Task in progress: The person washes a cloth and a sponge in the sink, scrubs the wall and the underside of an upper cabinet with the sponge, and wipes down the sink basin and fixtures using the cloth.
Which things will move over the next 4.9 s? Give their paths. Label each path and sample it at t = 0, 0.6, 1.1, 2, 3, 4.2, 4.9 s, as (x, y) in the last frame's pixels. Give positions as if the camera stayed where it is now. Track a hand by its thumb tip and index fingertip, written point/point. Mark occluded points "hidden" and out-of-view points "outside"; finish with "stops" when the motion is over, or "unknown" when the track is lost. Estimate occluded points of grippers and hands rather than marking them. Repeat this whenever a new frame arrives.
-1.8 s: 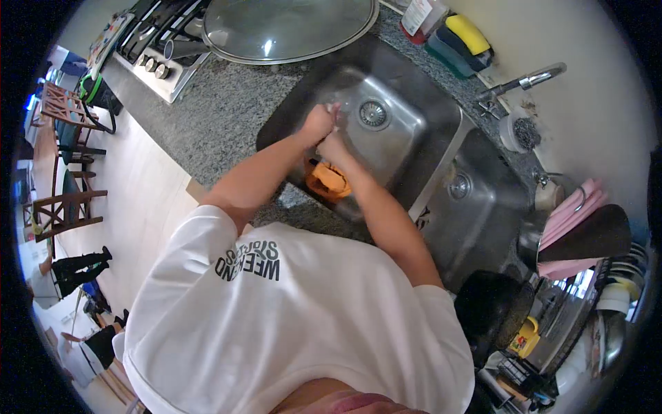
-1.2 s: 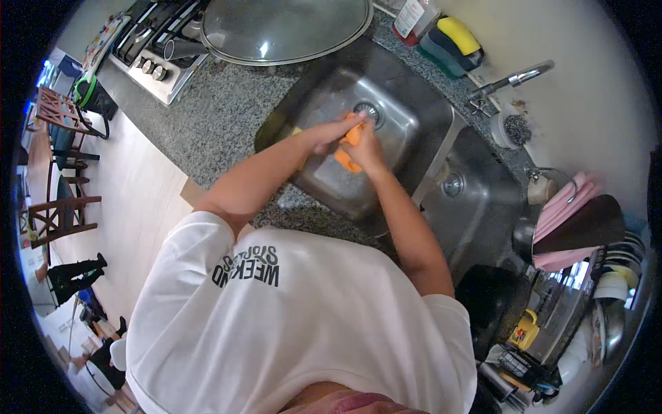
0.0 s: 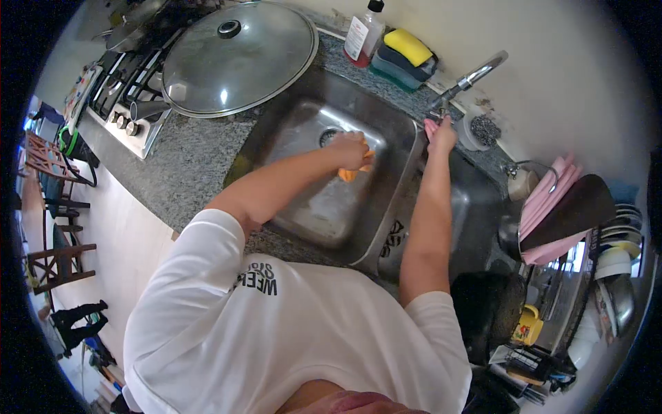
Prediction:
orange cloth: (354, 168) (369, 164) (372, 169) (375, 170) (369, 198) stops
clear plastic bag of food scraps: hidden hidden hidden (413, 189) (446, 184) (470, 155) (467, 124)
left hand: (371, 159)/(363, 149) (380, 149)/(380, 146) (395, 149)/(386, 147) (362, 168)/(359, 169) (447, 205)/(445, 191) (423, 147)/(421, 152) (382, 152)/(384, 159)
right hand: (447, 114)/(438, 117) (416, 117)/(426, 115) (424, 118)/(426, 122) (471, 140)/(462, 142) (447, 190)/(462, 186) (484, 152)/(485, 148) (465, 118)/(473, 124)

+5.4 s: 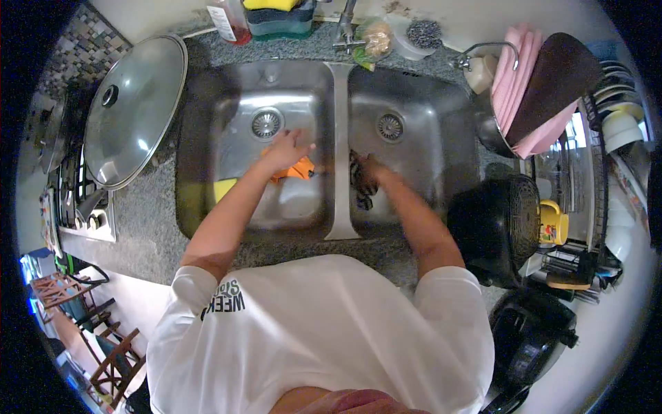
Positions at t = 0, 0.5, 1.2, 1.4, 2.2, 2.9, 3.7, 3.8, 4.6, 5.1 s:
orange cloth: (298, 170) (298, 170) (298, 170) (298, 170) (298, 170) (294, 162) (284, 113) (288, 100) (291, 115) (288, 127)
black and white striped cloth: (362, 181) (385, 115) (377, 123) (379, 121) (441, 86) (441, 62) stops
left hand: (313, 147)/(300, 130) (386, 132)/(376, 93) (377, 109)/(367, 95) (369, 94)/(371, 101) (343, 106)/(336, 95) (288, 175)/(286, 151) (282, 128)/(279, 105) (286, 115)/(285, 89) (317, 81)/(308, 80) (320, 90)/(313, 86)
right hand: (361, 174)/(356, 148) (390, 117)/(388, 100) (394, 102)/(394, 99) (403, 103)/(387, 108) (443, 87)/(446, 86) (441, 59)/(455, 62) (367, 43)/(383, 33) (344, 46)/(358, 35) (300, 57)/(299, 61) (304, 51)/(305, 51)

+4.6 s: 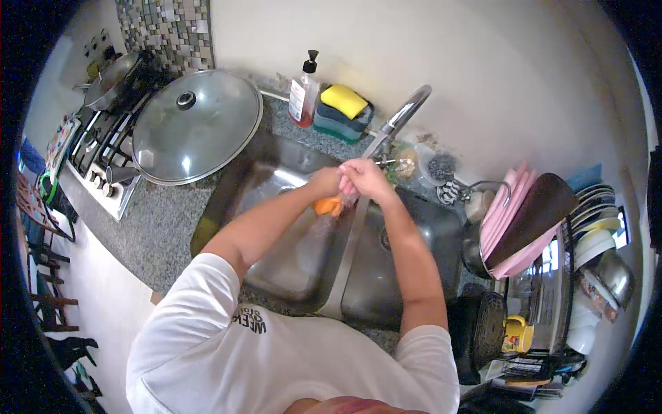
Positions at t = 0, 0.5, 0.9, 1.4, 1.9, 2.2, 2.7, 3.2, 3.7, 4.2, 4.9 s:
orange cloth: (329, 206) (326, 214) (322, 217) (301, 223) (294, 221) (275, 235) hidden hidden hidden (268, 196) hidden
left hand: (352, 185)/(344, 181) (352, 194)/(347, 188) (353, 192)/(351, 187) (335, 186)/(338, 173) (260, 194)/(274, 204) (281, 196)/(294, 203) (302, 208)/(303, 205) (295, 241)/(295, 233) (287, 249)/(288, 244) (246, 206)/(257, 219) (244, 233)/(246, 228)
right hand: (350, 164)/(348, 166) (355, 161)/(354, 160) (375, 162)/(382, 156) (369, 160)/(385, 150) (305, 215)/(310, 198) (276, 238)/(269, 234) (307, 195)/(301, 193) (286, 218)/(275, 219) (283, 237)/(275, 234) (279, 207)/(288, 184) unknown

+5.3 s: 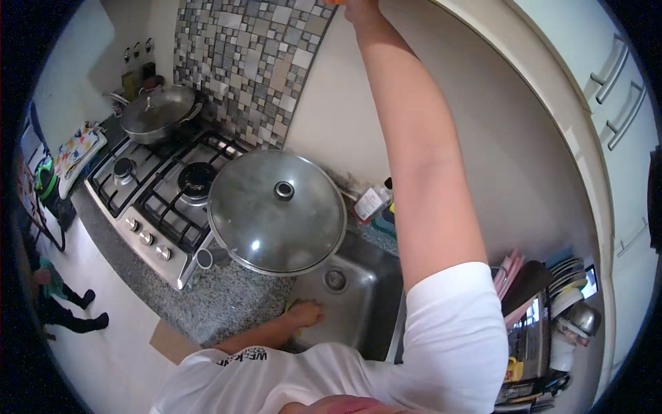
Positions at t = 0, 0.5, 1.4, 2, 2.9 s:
orange cloth: (333, 2) (451, 25) (561, 171) (583, 253) (520, 229)
left hand: (323, 316)/(320, 310) (319, 322)/(314, 317) (309, 324)/(307, 315) (306, 330)/(308, 320) (336, 343)/(327, 314)
right hand: outside (449, 0)/(447, 5) (499, 24)/(492, 19) (599, 241)/(599, 235) (575, 174)/(565, 156)

